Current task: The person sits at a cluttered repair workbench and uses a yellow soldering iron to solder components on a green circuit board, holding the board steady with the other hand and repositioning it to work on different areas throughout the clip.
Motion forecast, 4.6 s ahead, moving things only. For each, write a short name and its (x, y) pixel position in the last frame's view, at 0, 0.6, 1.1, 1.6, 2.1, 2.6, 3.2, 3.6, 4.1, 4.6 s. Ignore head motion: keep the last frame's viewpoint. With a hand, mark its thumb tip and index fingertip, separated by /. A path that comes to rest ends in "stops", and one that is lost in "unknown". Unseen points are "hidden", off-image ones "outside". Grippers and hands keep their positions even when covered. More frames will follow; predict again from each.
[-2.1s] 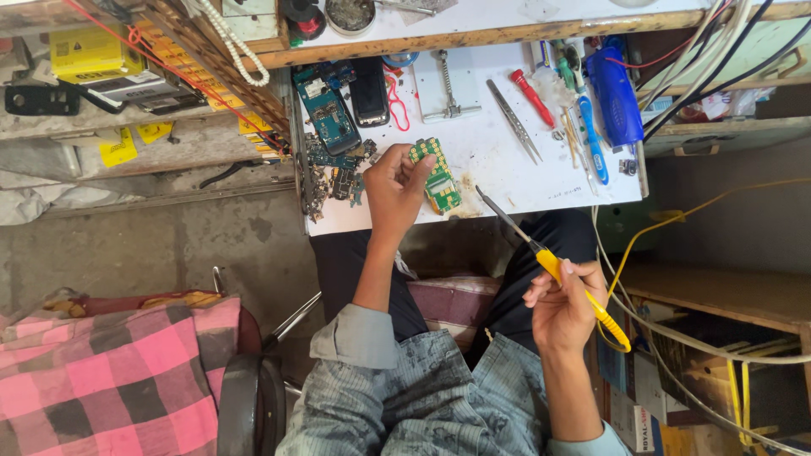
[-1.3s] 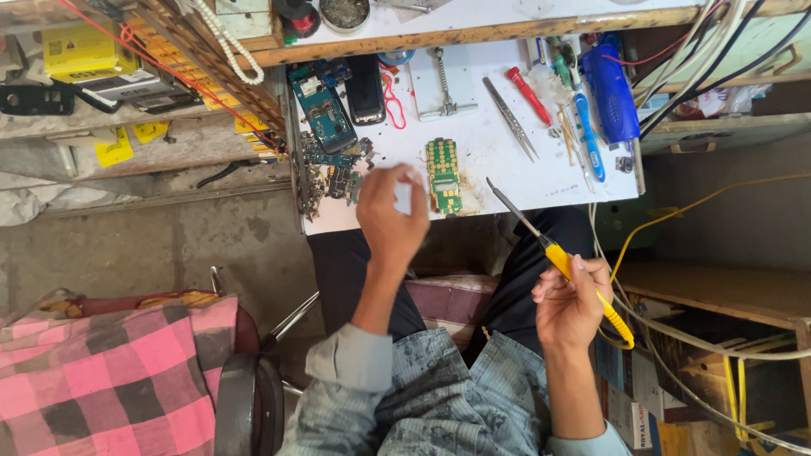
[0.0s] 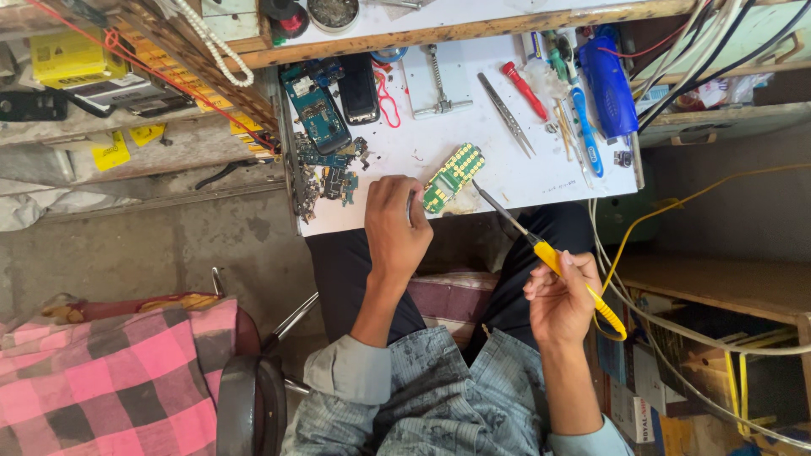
yellow soldering iron: (549, 257) (530, 257) (524, 257) (520, 259) (517, 260) (516, 258) (519, 260) stops
right hand: (568, 257)/(565, 262) (550, 258)/(546, 261) (542, 257)/(539, 259) (538, 258)/(534, 261) (535, 260)/(533, 261) stops

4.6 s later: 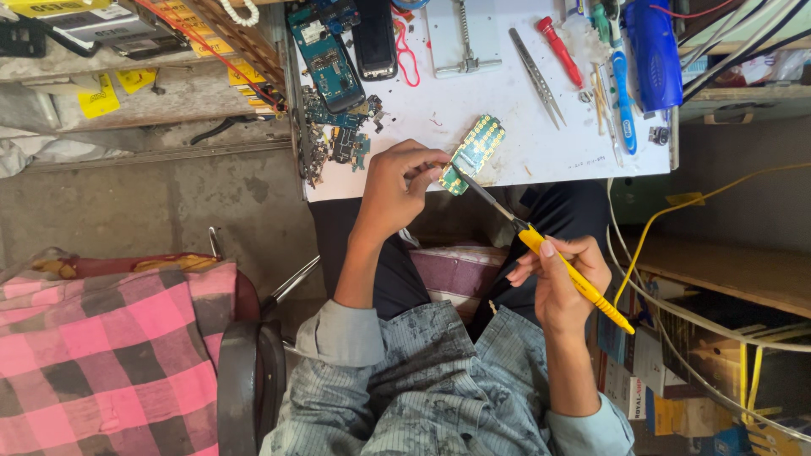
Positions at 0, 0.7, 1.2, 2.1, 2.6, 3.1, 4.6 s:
left hand: (438, 173)/(447, 157) (438, 172)/(449, 157) (437, 172)/(448, 158) (444, 175)/(453, 156) (462, 203)/(447, 154) (466, 199)/(445, 175) (464, 189)/(445, 154)

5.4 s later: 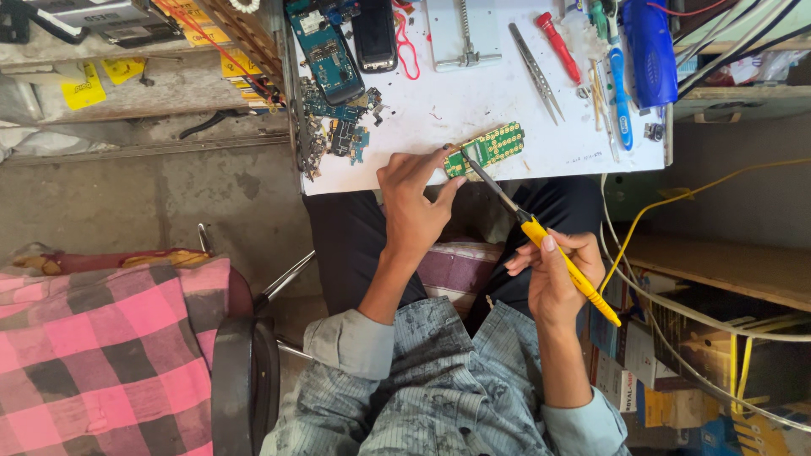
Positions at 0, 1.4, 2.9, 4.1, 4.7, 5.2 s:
right hand: (551, 240)/(553, 238) (543, 248)/(549, 249) (541, 251)/(548, 252) stops

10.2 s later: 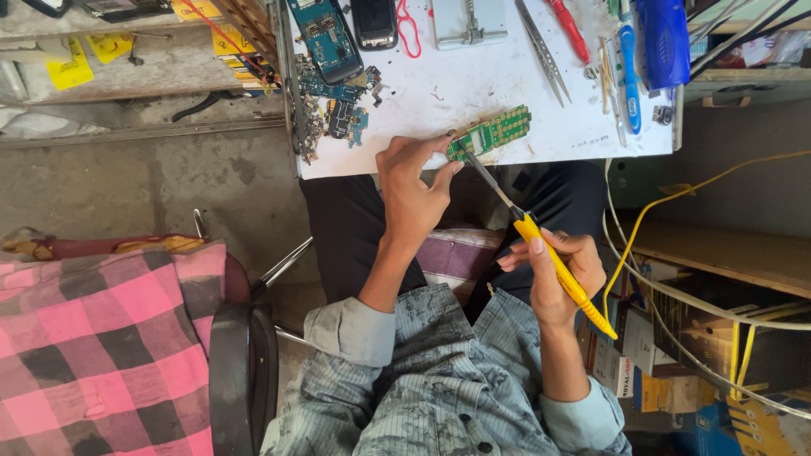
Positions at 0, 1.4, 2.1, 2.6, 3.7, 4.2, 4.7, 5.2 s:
left hand: (458, 166)/(449, 138) (457, 166)/(448, 139) (457, 166)/(448, 140) (459, 168)/(449, 136) (460, 166)/(434, 129) stops

